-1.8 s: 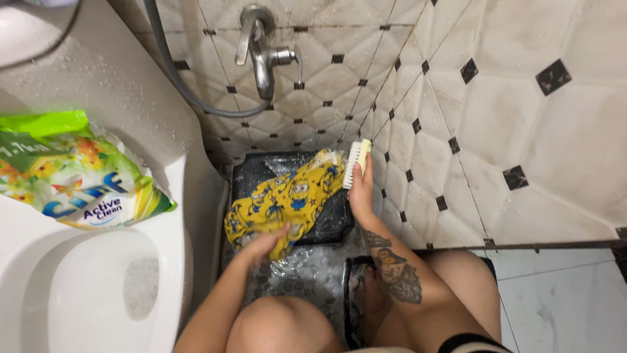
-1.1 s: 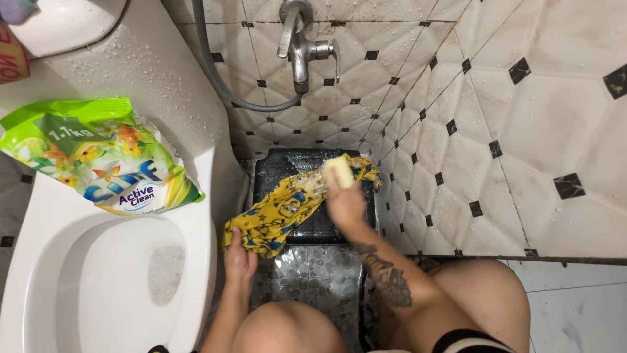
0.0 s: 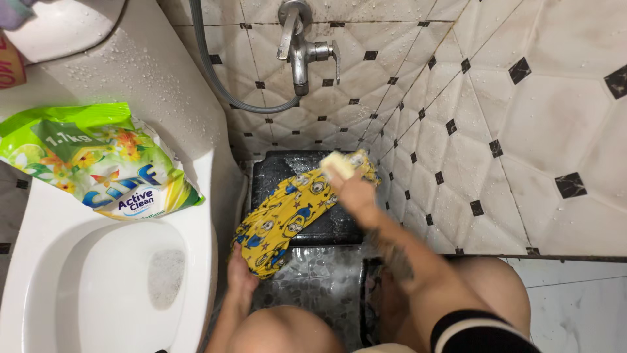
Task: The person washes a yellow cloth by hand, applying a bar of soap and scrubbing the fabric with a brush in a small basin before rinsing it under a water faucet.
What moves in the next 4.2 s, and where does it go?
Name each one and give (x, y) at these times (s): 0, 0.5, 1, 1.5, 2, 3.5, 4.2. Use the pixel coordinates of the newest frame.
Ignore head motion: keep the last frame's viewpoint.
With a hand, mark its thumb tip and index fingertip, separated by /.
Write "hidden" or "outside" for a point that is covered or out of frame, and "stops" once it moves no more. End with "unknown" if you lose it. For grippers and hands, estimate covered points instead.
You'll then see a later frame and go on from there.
yellow cartoon-print cloth: (292, 208) (294, 204) (296, 200) (291, 204) (285, 209) (292, 209) (300, 196)
cream scrub brush: (338, 168) (361, 156) (378, 144) (373, 143) (295, 176) (330, 175) (378, 152)
left hand: (236, 243)/(252, 234) (231, 233)/(247, 225) (243, 235)/(252, 223) (235, 238)/(248, 225) (245, 226)/(257, 222) (238, 239)/(254, 232) (235, 217)/(262, 206)
right hand: (330, 183)/(331, 170) (356, 166)/(359, 150) (373, 156)/(379, 156) (363, 157)/(372, 151) (303, 196)/(316, 191) (314, 195)/(320, 179) (375, 162)/(384, 154)

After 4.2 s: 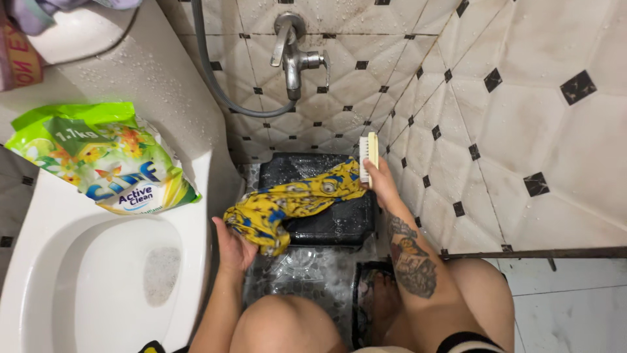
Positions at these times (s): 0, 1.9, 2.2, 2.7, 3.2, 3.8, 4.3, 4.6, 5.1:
yellow cartoon-print cloth: (294, 200) (289, 208) (300, 203) (281, 206) (287, 214) (296, 194) (292, 206) (295, 206) (290, 208)
cream scrub brush: (369, 159) (321, 177) (262, 240) (307, 188) (340, 169) (372, 162) (374, 149) (335, 167) (335, 164)
left hand: (231, 219)/(257, 209) (240, 234)/(255, 227) (238, 235)/(252, 228) (227, 239)/(242, 230) (224, 244)/(239, 235) (255, 225)/(259, 215) (223, 231)/(243, 219) (245, 230)/(256, 228) (231, 231)/(251, 225)
right hand: (366, 169)/(375, 161) (326, 184)/(320, 176) (276, 233)/(294, 218) (315, 195)/(323, 186) (331, 185)/(333, 168) (362, 174)/(364, 172) (364, 159)/(368, 158) (327, 184)/(333, 166) (319, 182)/(332, 180)

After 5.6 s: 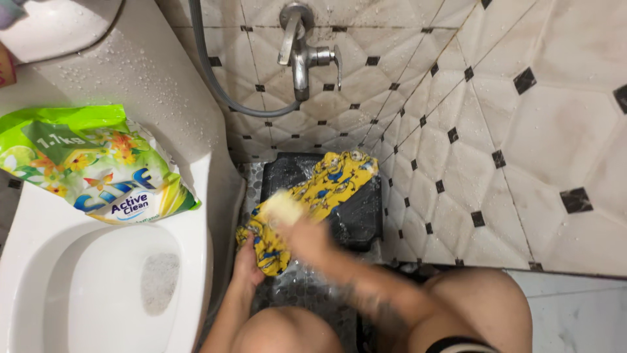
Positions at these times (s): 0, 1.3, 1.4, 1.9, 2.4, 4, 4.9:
yellow cartoon-print cloth: (313, 198) (298, 200) (302, 195) (291, 212) (283, 219) (304, 206) (281, 213)
cream scrub brush: (282, 210) (365, 156) (359, 156) (357, 146) (300, 192) (264, 226) (331, 199)
left hand: (243, 234)/(261, 230) (270, 231)/(279, 233) (274, 231)/(278, 232) (248, 238)/(261, 233) (244, 239)/(263, 233) (246, 242)/(259, 244) (224, 230)/(254, 207)
right hand: (299, 213)/(315, 197) (358, 161)/(365, 161) (355, 169)/(365, 165) (352, 159)/(361, 144) (309, 198)/(327, 186) (290, 231)/(281, 215) (334, 217)/(330, 198)

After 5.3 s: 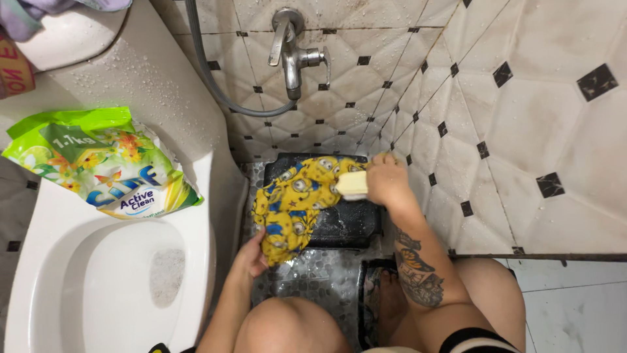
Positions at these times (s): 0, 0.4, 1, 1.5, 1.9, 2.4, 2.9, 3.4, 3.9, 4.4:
yellow cartoon-print cloth: (297, 201) (309, 194) (291, 209) (299, 205) (293, 198) (302, 199) (294, 212) (299, 208) (302, 202) (301, 191)
cream scrub brush: (353, 184) (257, 218) (333, 173) (367, 159) (339, 221) (348, 179) (304, 199) (350, 166) (361, 167) (331, 213)
left hand: (259, 224)/(274, 224) (252, 231)/(266, 225) (221, 239)/(239, 228) (220, 227)/(242, 215) (240, 212)/(251, 200) (243, 217)/(264, 217) (239, 232)/(256, 225) (223, 241)/(241, 232) (224, 218)/(242, 208) (258, 182)/(269, 185)
right hand: (371, 196)/(373, 174) (279, 219)/(290, 213) (328, 194)/(330, 176) (357, 174)/(361, 155) (355, 224)/(346, 203) (361, 190)/(367, 164) (307, 213)/(315, 198) (335, 192)/(355, 180) (359, 168)/(363, 153) (343, 227)/(333, 199)

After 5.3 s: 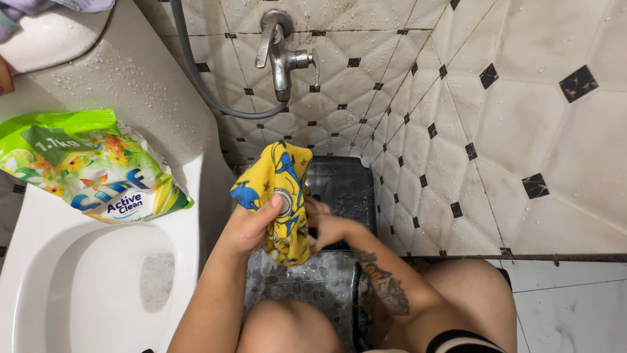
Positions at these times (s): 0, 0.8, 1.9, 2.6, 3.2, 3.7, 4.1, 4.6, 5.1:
yellow cartoon-print cloth: (277, 196) (287, 208) (291, 214) (310, 199) (289, 216) (291, 216) (290, 220) (296, 212) (291, 205)
cream scrub brush: (312, 235) (339, 176) (347, 160) (371, 158) (317, 180) (337, 159) (333, 167) (359, 165) (340, 182)
left hand: (277, 199)/(285, 171) (254, 227)/(262, 224) (234, 234)/(250, 227) (277, 213)/(278, 215) (249, 234)/(265, 229) (243, 235)/(259, 230) (241, 236)/(257, 231) (275, 220)/(272, 221) (269, 226)/(264, 217)
right hand: (315, 254)/(298, 226) (343, 191)/(346, 167) (328, 185)/(339, 179) (369, 158)/(371, 146) (310, 200)/(318, 190) (320, 180)/(331, 163) (321, 181)/(345, 177) (357, 165)/(363, 153) (340, 189)/(338, 173)

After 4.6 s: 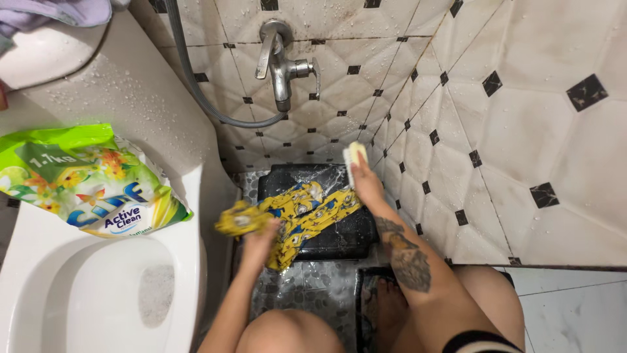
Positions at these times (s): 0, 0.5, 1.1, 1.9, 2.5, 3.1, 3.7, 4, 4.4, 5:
yellow cartoon-print cloth: (292, 214) (287, 206) (300, 188) (273, 218) (280, 205) (292, 203) (270, 180) (207, 176) (289, 212) (291, 213)
cream scrub brush: (355, 163) (336, 182) (275, 197) (277, 183) (312, 194) (362, 165) (310, 226) (312, 196) (330, 178) (328, 156)
left hand: (271, 223)/(268, 223) (264, 228)/(259, 219) (265, 238)/(262, 236) (264, 242)/(258, 239) (260, 243)/(255, 239) (259, 226)/(260, 224) (236, 184)/(257, 157) outside/(153, 124) (251, 219)/(263, 219) (226, 232)/(249, 224)
right hand: (353, 164)/(358, 151) (336, 189)/(334, 172) (291, 210)/(300, 201) (289, 197)/(306, 189) (315, 199)/(334, 187) (362, 164)/(371, 153) (330, 237)/(311, 214) (317, 213)/(312, 186) (339, 194)/(344, 166) (314, 179)/(331, 166)

